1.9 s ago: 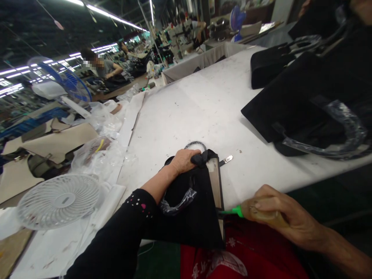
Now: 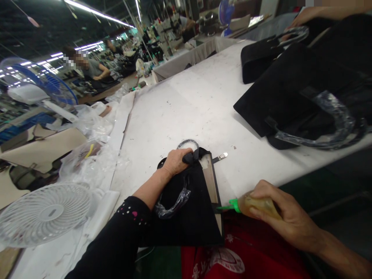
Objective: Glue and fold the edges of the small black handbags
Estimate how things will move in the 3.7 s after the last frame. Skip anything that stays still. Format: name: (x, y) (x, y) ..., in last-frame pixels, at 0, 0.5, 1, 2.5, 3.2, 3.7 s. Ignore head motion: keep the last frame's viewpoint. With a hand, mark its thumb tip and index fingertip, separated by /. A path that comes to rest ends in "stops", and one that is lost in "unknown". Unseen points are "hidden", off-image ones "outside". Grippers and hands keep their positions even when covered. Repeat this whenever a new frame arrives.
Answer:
small black handbag: (186, 204) (185, 205) (185, 205) (184, 204) (169, 180) (165, 195)
glue bottle with green nozzle: (257, 208) (257, 212) (259, 214) (256, 210) (240, 180) (240, 176)
left hand: (191, 159)/(192, 158) (191, 160)/(192, 158) (192, 159)/(192, 158) (191, 160)/(192, 158) (163, 161)/(176, 150) (161, 185)/(173, 169)
right hand: (254, 210)/(253, 204) (254, 213)/(254, 208) (256, 211)/(255, 207) (254, 214)/(251, 212) (240, 183)/(231, 177) (237, 177)/(235, 171)

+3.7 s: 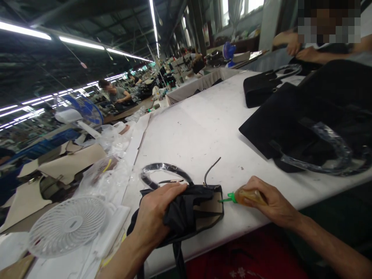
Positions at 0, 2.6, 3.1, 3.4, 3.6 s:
glue bottle with green nozzle: (249, 198) (256, 222) (255, 217) (257, 222) (261, 235)
right hand: (245, 199)/(244, 193) (250, 221)/(247, 218) (250, 215)/(250, 211) (255, 223)/(252, 218) (255, 233)/(252, 227)

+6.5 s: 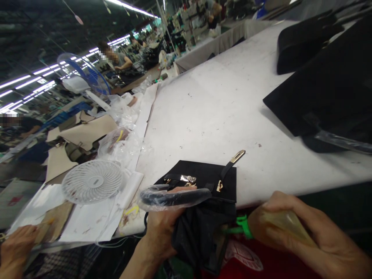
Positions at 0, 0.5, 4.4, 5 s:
small black handbag: (198, 203) (169, 184) (201, 163) (186, 185)
glue bottle with green nozzle: (276, 229) (310, 173) (247, 122) (298, 170)
left hand: (198, 214)/(203, 194) (177, 176)/(189, 165) (201, 123)/(202, 119) (197, 146)/(202, 144)
right hand: (271, 226)/(264, 212) (312, 171)/(300, 156) (251, 110)/(242, 106) (300, 169)/(288, 156)

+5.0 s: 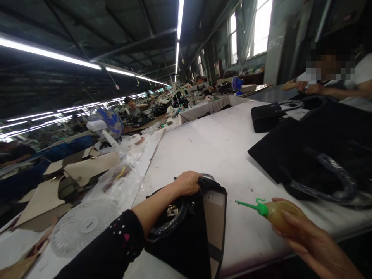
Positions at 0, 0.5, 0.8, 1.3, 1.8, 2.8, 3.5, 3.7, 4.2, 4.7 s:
small black handbag: (187, 231) (192, 238) (191, 240) (193, 237) stops
glue bottle with green nozzle: (282, 215) (261, 204) (247, 195) (245, 199) (246, 196) (245, 200) (245, 202) (248, 208) (248, 213) (249, 216)
left hand: (199, 188)/(203, 186) (208, 196)/(203, 194) stops
right hand: (282, 213)/(274, 201) (257, 201)/(259, 193) (245, 196)/(246, 190) (242, 200)/(241, 194) (242, 198)/(240, 193) (243, 204)/(237, 198) (247, 208)/(240, 202) (247, 210)/(240, 204) (248, 216)/(241, 210) (251, 226)/(243, 218)

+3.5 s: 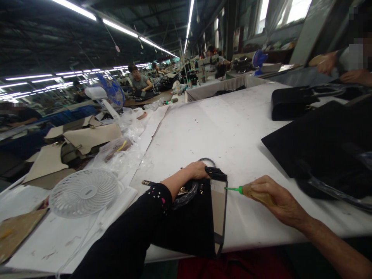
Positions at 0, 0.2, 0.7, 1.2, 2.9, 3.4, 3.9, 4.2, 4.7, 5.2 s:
glue bottle with green nozzle: (256, 193) (258, 200) (258, 205) (259, 208) (262, 242) (262, 234) (263, 230) (264, 233) (269, 235) (265, 239)
right hand: (256, 200)/(251, 193) (256, 201)/(251, 194) (256, 207)/(251, 201) (258, 217)/(252, 210) (260, 242)/(253, 234) (261, 238)/(255, 230) (264, 239)/(258, 230) (264, 240)/(258, 230) (265, 238)/(261, 229) (260, 241)/(260, 238)

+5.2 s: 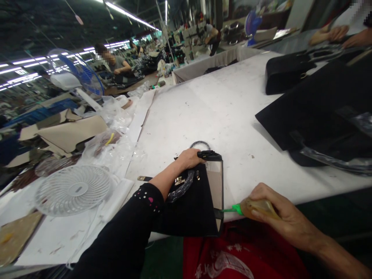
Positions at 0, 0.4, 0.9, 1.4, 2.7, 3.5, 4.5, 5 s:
small black handbag: (188, 197) (188, 184) (188, 182) (187, 186) (186, 187) (186, 189) (189, 190) (186, 193)
glue bottle with green nozzle: (259, 210) (260, 200) (252, 184) (254, 182) (253, 182) (253, 187) (257, 192) (256, 198)
left hand: (206, 161)/(202, 160) (198, 145)/(193, 146) (196, 163)/(196, 160) (195, 169)/(196, 170) (193, 169)/(197, 164) (193, 173)/(198, 165) (194, 177)/(198, 169) (188, 181)/(196, 174)
right hand: (254, 212)/(253, 209) (256, 202)/(247, 195) (250, 186)/(245, 180) (248, 181)/(248, 176) (250, 187)/(248, 182) (253, 191)/(250, 185) (256, 197)/(252, 191) (254, 201)/(251, 198)

